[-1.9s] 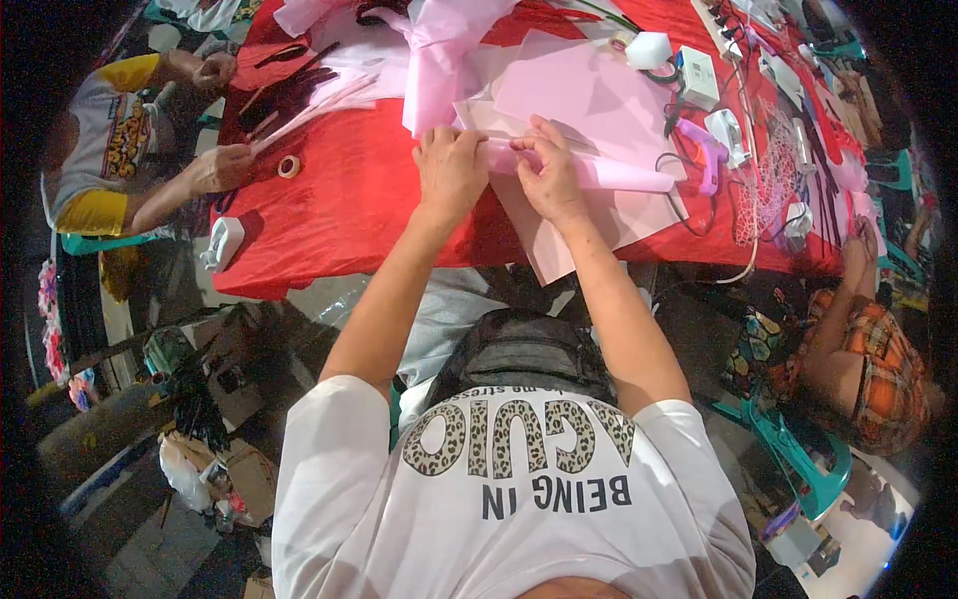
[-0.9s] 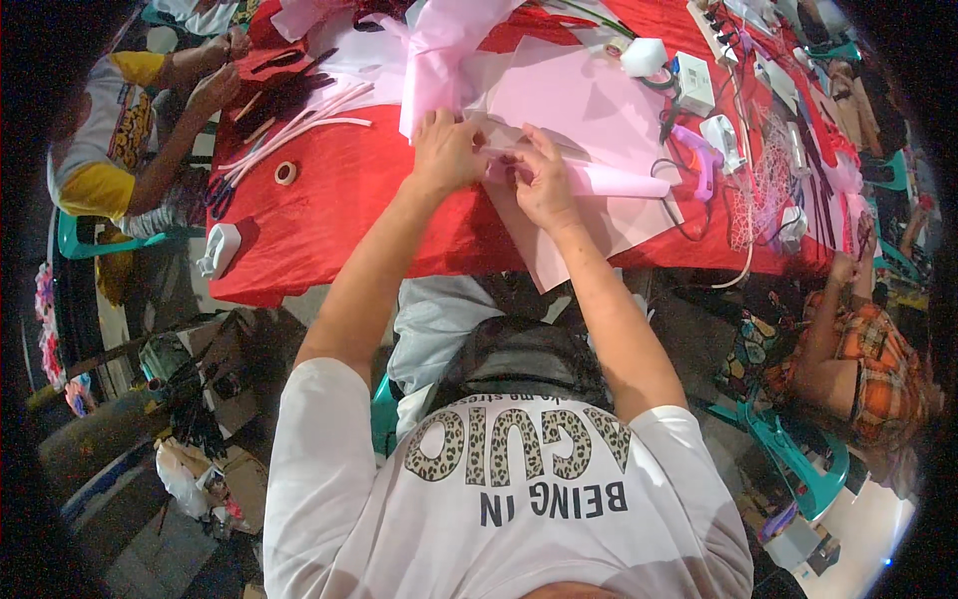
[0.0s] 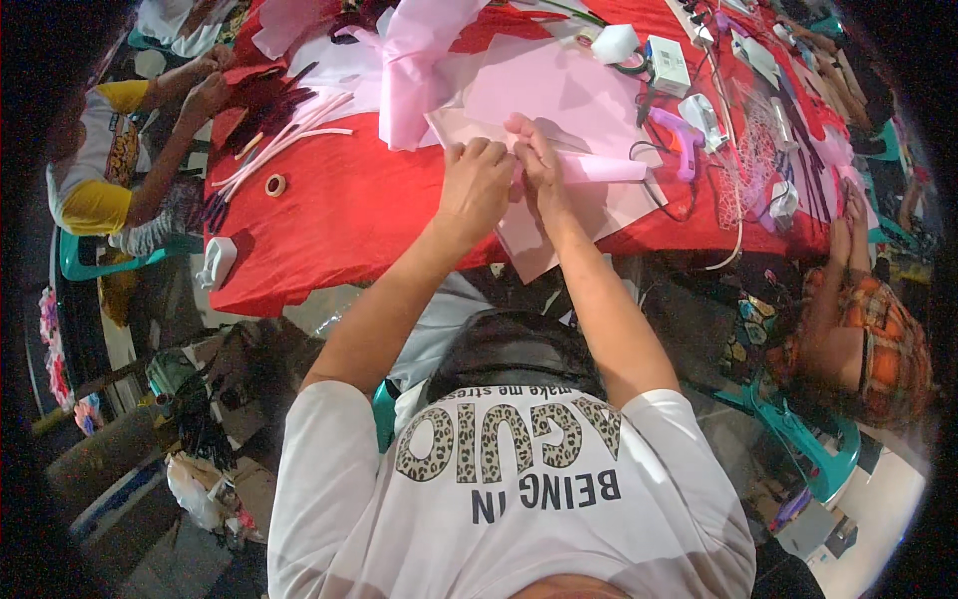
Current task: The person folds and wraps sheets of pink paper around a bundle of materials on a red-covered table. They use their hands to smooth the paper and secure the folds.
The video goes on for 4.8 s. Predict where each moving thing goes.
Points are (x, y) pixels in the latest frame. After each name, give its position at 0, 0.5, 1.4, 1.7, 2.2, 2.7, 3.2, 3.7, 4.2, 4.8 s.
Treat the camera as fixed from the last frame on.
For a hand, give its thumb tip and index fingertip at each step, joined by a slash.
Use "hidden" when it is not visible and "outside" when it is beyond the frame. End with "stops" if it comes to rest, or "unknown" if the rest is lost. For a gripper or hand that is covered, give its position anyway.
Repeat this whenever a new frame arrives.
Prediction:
left hand: (504, 176)/(511, 166) (521, 196)/(527, 170) (513, 193)/(523, 160) (521, 192)/(523, 164) (522, 200)/(524, 161) (534, 200)/(530, 163) (535, 201)/(529, 167) (543, 200)/(534, 165) (537, 202)/(531, 165) (527, 209)/(530, 175)
right hand: (517, 141)/(513, 121) (554, 128)/(546, 106) (585, 131)/(567, 112) (577, 130)/(563, 109) (537, 139)/(544, 104) (579, 195)/(570, 194) (546, 168)/(549, 153) stops

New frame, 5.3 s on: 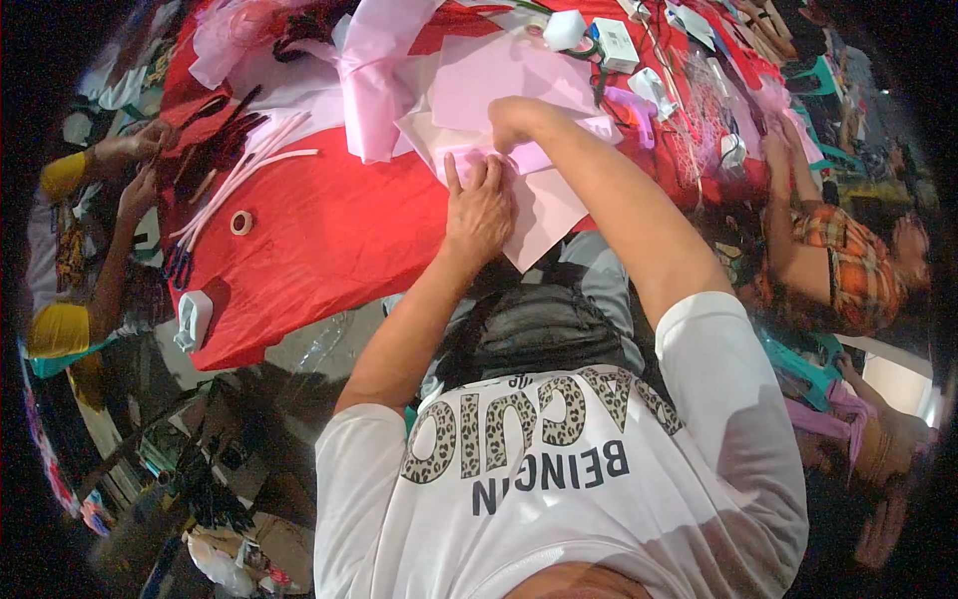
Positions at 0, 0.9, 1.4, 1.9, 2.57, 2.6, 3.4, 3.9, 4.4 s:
pleated pink paper sheet: (528, 154) (531, 156) (529, 153) (518, 148) (515, 136) (513, 135) (515, 143) (527, 155) (523, 155)
right hand: (508, 152)/(506, 141) (568, 193)/(564, 199) (550, 162)/(552, 158) (518, 171)/(528, 151) (513, 169)/(523, 155) (513, 169)/(523, 155) (512, 176)/(517, 158) (576, 181)/(604, 154) (506, 152)/(506, 139)

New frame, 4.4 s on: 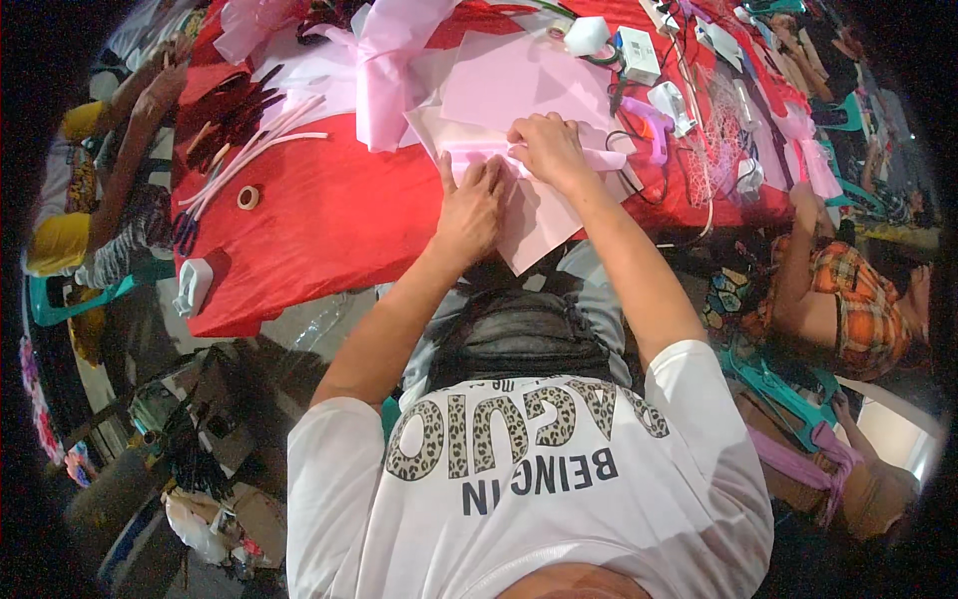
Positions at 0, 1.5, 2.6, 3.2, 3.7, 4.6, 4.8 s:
left hand: (499, 202)/(506, 172) (503, 196)/(503, 169) (506, 200)/(509, 168) (505, 200)/(517, 166) (511, 198)/(518, 164) (519, 197)/(528, 160) (528, 199)/(542, 160)
right hand: (515, 152)/(516, 139) (513, 154)/(513, 139) (576, 178)/(578, 153) (567, 192)/(578, 155) (573, 187)/(577, 154) (577, 190)/(581, 158) (584, 180)/(585, 158)

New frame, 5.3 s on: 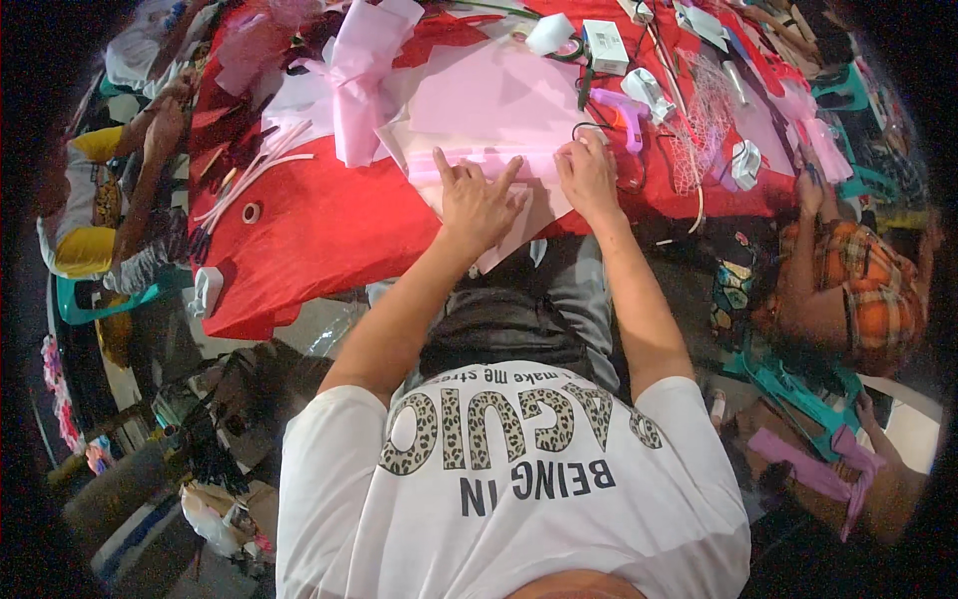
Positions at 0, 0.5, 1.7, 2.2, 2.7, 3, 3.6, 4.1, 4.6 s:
left hand: (523, 194)/(517, 156) (533, 198)/(521, 159) (490, 204)/(480, 182) (436, 167)/(434, 163) (427, 162)/(413, 155) (414, 156)/(412, 152) (427, 159)/(407, 143) (436, 181)/(419, 160) (431, 176)/(414, 161)
right hand: (558, 157)/(566, 153) (562, 160)/(573, 155) (476, 164)/(471, 159) (467, 185)/(464, 172) (458, 187)/(448, 173) (460, 188)/(439, 163) (452, 190)/(448, 172) (454, 189)/(458, 179) (454, 190)/(456, 176)

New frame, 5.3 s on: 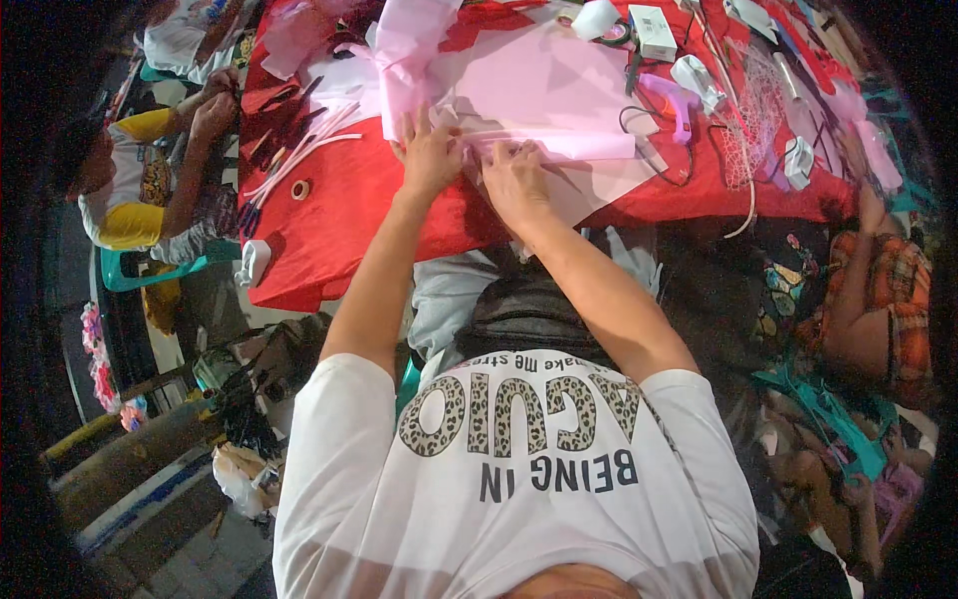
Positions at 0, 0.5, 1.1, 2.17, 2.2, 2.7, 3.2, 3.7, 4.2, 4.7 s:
left hand: (460, 143)/(459, 128) (458, 145)/(459, 135) (468, 139)/(457, 135) (465, 135)/(460, 141) (467, 135)/(461, 141) (478, 136)/(462, 144) (473, 141)/(453, 144) (476, 142)/(455, 147) (469, 138)/(466, 143) (472, 137)/(469, 140)
right hand: (500, 172)/(497, 156) (512, 170)/(502, 144) (475, 173)/(479, 138) (468, 176)/(477, 139) (469, 176)/(477, 139) (463, 176)/(484, 133) (450, 190)/(477, 145) (446, 191)/(470, 150) (452, 187)/(473, 140) (466, 182)/(480, 142)

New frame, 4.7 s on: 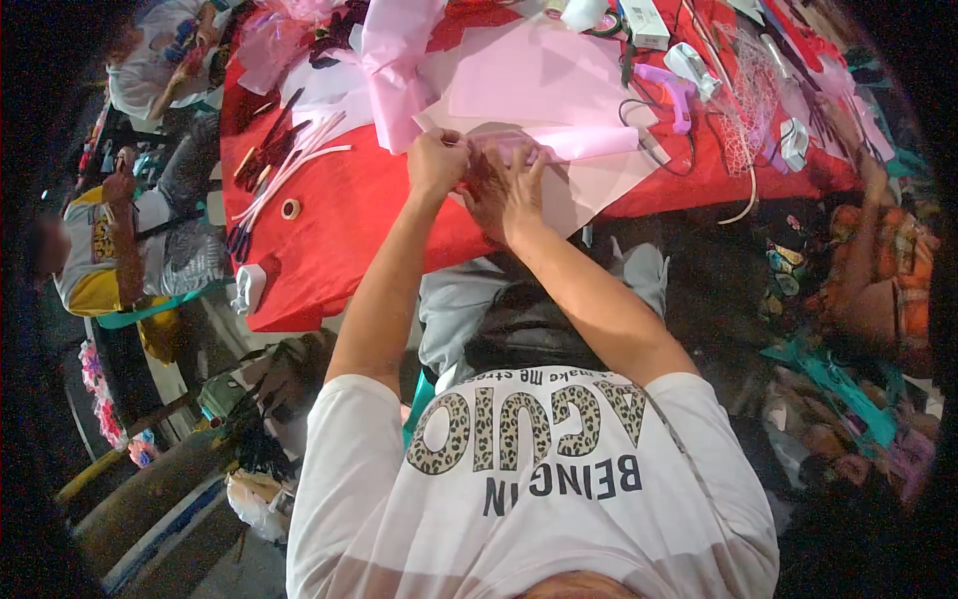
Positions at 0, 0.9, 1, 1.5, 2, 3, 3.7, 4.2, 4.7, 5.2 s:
left hand: (464, 140)/(459, 142) (457, 145)/(451, 138) (458, 144)/(452, 137) (473, 137)/(463, 125) (502, 129)/(487, 109) (453, 154)/(463, 136) (449, 160)/(443, 130) (448, 158)/(432, 145) (425, 193)/(409, 176) (423, 189)/(408, 177)
right hand: (461, 188)/(472, 144) (495, 175)/(512, 140) (497, 175)/(513, 142) (482, 180)/(508, 138) (492, 179)/(507, 141) (493, 181)/(512, 158) (484, 186)/(500, 150) (485, 178)/(503, 145) (482, 181)/(502, 149) (478, 182)/(496, 146)

